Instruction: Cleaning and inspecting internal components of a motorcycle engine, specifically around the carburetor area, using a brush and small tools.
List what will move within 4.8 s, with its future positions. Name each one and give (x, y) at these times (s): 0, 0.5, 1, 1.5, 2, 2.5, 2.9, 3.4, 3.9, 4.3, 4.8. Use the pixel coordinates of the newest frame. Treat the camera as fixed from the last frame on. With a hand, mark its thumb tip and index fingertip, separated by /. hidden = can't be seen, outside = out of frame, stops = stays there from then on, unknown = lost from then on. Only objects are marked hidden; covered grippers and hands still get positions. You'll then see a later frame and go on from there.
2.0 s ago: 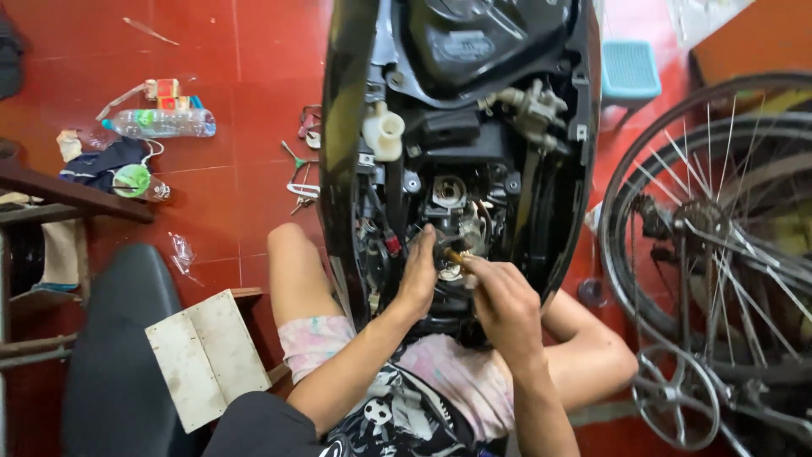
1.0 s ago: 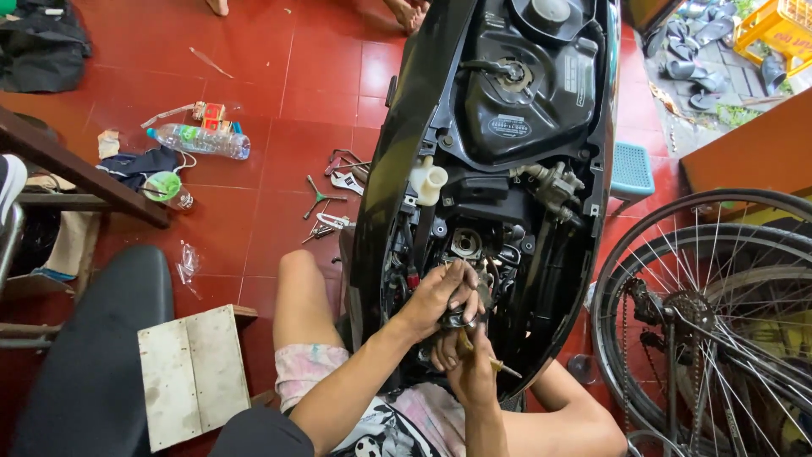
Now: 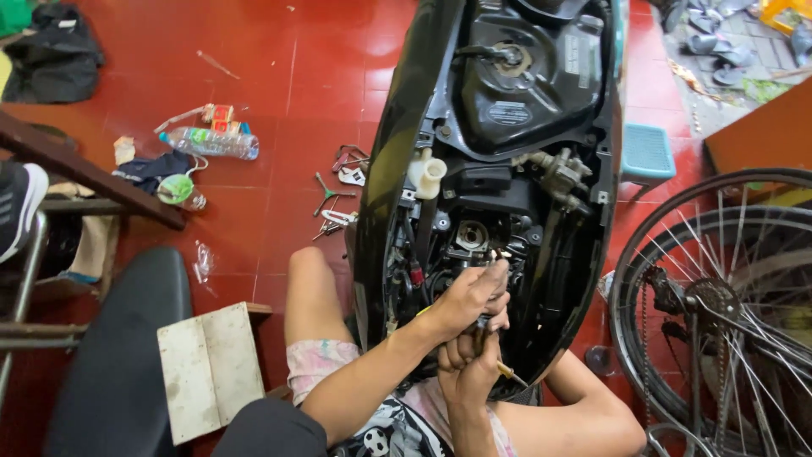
black carburetor diaphragm with slide and needle: (482, 319) (487, 314) (486, 307) (484, 297) (469, 286) (463, 303) (467, 279) (473, 301) (462, 290) stops
amber-handled screwdriver: (500, 366) (493, 365) (481, 357) (475, 349) (463, 332) (487, 352) (511, 347) (529, 351) (590, 378) (592, 380) (580, 371)
left hand: (504, 265)/(487, 297) (511, 263)/(493, 292) (509, 249)/(492, 289) (498, 239)/(486, 282) (471, 224)/(470, 265) (459, 242)/(457, 281) (452, 263)/(458, 253) (463, 274)/(476, 274) (449, 266)/(460, 255) stops
right hand: (494, 325)/(479, 342) (488, 317)/(475, 337) (490, 312)/(466, 319) (490, 301)/(469, 308) (473, 289)/(461, 296) (480, 309)/(461, 323) (495, 321)/(500, 300) (510, 322)/(518, 313) (576, 347)/(580, 342) (580, 352)/(577, 346) (572, 335)/(558, 334)

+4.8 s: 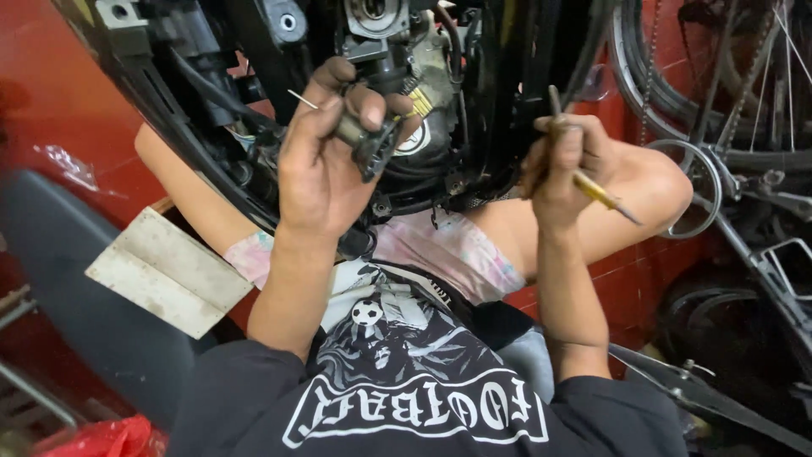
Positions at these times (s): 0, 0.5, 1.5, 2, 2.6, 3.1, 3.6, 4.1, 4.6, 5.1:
black carburetor diaphragm with slide and needle: (369, 141) (382, 140) (368, 157) (366, 158) (380, 153) (390, 174) (440, 178) (435, 207) (440, 200) (441, 212)
amber-handled screwdriver: (584, 180) (595, 172) hidden hidden (556, 295) (453, 199) (498, 199) (496, 216) (495, 217) (495, 225)
left hand: (332, 102)/(347, 67) (344, 93)/(367, 72) (344, 87)/(376, 73) (343, 93)/(373, 81) (348, 82)/(383, 77) (377, 103)/(411, 87) (397, 167)/(420, 128) (452, 201)/(452, 178) (414, 185)/(438, 174) (422, 188)/(434, 211)
right hand: (573, 129)/(549, 126) (577, 129)/(556, 124) (441, 246)/(432, 241) (485, 239)/(469, 224) (505, 307)/(489, 307) (397, 172)/(406, 151) (454, 171)/(457, 155) (464, 186)/(453, 180) (466, 185)/(454, 183) (469, 193)/(458, 196)

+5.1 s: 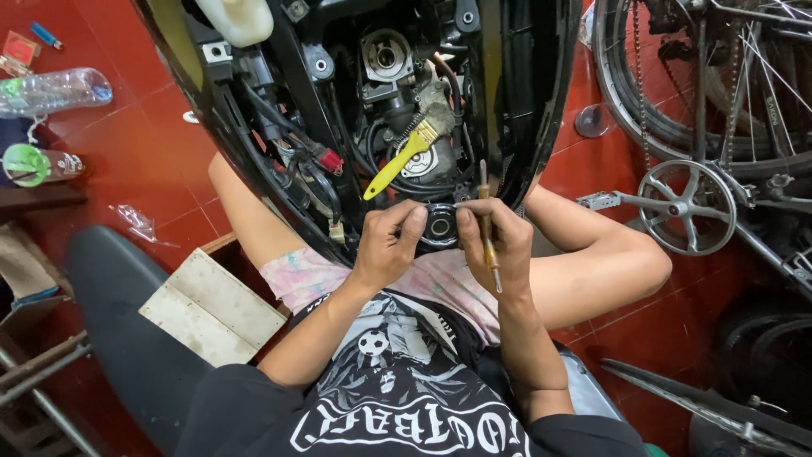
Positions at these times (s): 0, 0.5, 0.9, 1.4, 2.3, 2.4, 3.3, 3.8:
black carburetor diaphragm with slide and needle: (439, 226) (439, 230) (438, 236) (445, 238) (442, 232) (443, 232) (421, 192) (400, 184)
amber-handled screwdriver: (487, 235) (489, 242) (493, 257) (496, 248) (500, 242) (501, 243) (524, 220) (471, 202)
left hand: (420, 203)/(433, 226) (419, 210)/(444, 215) (409, 218)/(431, 187) (435, 206)/(452, 211) (434, 193)/(434, 216) (433, 194)/(435, 214) (386, 148)/(404, 163) (369, 150)/(380, 159)
right hand: (462, 208)/(453, 212) (462, 216)/(449, 211) (461, 230)/(448, 230) (467, 225)/(452, 225) (464, 209)/(451, 206) (464, 208)/(452, 205) (491, 220)/(481, 188) (439, 212)/(450, 174)

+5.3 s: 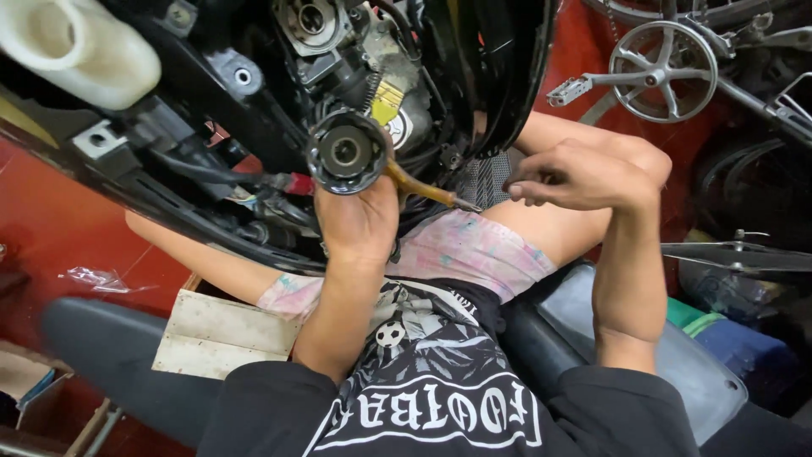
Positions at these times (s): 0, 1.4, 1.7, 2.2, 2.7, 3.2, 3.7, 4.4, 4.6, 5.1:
black carburetor diaphragm with slide and needle: (346, 151) (342, 58) (348, 100) (341, 117) (369, 145) (320, 98) (327, 95) (320, 100) (313, 73) (328, 57)
amber-handled screwdriver: (419, 188) (414, 190) (406, 214) (404, 227) (408, 235) (394, 207) (397, 202) (397, 212) (393, 199) (382, 184)
left hand: (337, 149)/(341, 130) (333, 114)/(354, 116) (314, 126)/(327, 110) (346, 111)/(351, 114) (370, 132)/(384, 125) (324, 112)/(330, 111) (328, 97)/(341, 104) (325, 96)/(339, 108) (325, 87)/(336, 88) (334, 54)/(342, 68)
right hand: (518, 193)/(526, 198) (354, 49)/(348, 38) (364, 89)/(358, 70) (377, 100)/(362, 90) (434, 160)/(380, 136) (505, 187)/(520, 192) (441, 205)/(443, 201) (422, 206)/(429, 201) (417, 192)/(426, 188) (398, 183)/(391, 183)

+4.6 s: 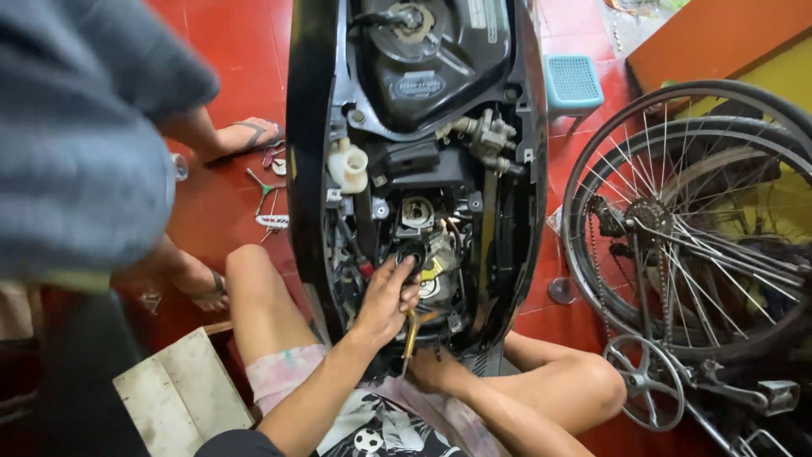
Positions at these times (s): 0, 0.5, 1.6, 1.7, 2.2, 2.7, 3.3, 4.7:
black carburetor diaphragm with slide and needle: (407, 255) (414, 254) (393, 263) (392, 262) (382, 244) (388, 234) (377, 224) (393, 247)
amber-handled screwdriver: (411, 334) (407, 326) (389, 338) (390, 338) (373, 308) (376, 291) (375, 294) hidden
left hand: (410, 263)/(413, 266) (418, 254)/(417, 261) (394, 264)/(394, 272) (392, 262)/(395, 270) (383, 243)/(390, 245) (386, 229)/(394, 229) (375, 224)/(383, 222) (393, 256)/(396, 233)
right hand: (412, 371)/(420, 372) (404, 352)/(400, 350) (367, 346)/(374, 343) (377, 351)/(385, 348) (421, 308)/(410, 298) (413, 285)/(403, 282) (436, 274)/(431, 267) (420, 279)/(399, 244)

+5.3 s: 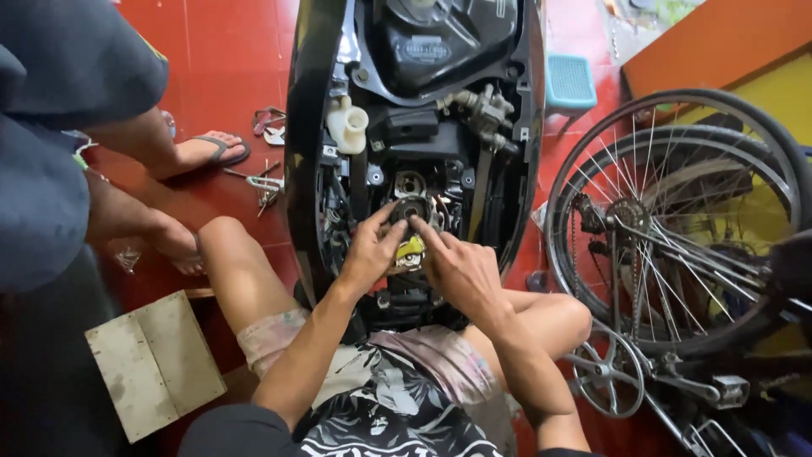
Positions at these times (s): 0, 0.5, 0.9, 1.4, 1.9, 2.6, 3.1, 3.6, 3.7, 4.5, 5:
black carburetor diaphragm with slide and needle: (410, 213) (411, 211) (391, 209) (383, 202) (382, 202) (379, 202) (375, 206) (374, 205) (374, 203) (380, 199) (384, 197)
amber-handled screwdriver: hidden hidden (404, 267) (387, 263) (383, 264) (381, 262) (381, 266) (380, 264) (380, 262) (387, 263) (394, 263)
yellow paintbrush: (409, 249) (409, 249) (409, 249) (414, 260) (465, 224) (442, 252) (460, 262) (440, 187) (445, 179) (450, 190) (437, 192)
left hand: (404, 227)/(409, 206) (404, 222)/(412, 206) (390, 214)/(396, 196) (377, 208)/(383, 197) (378, 207)/(383, 197) (374, 205)/(382, 195) (371, 207)/(379, 203) (372, 205)/(377, 200) (370, 206)/(379, 199) (376, 201)/(382, 197) (380, 197)/(389, 193)
right hand: (437, 252)/(415, 213) (437, 253)/(422, 220) (423, 273)/(413, 256) (421, 271)/(414, 252) (456, 224)/(452, 212) (435, 255)/(436, 244) (443, 255)/(447, 260) (423, 187)/(432, 192) (429, 176)/(430, 181) (438, 188)/(437, 193) (423, 188)/(419, 191)

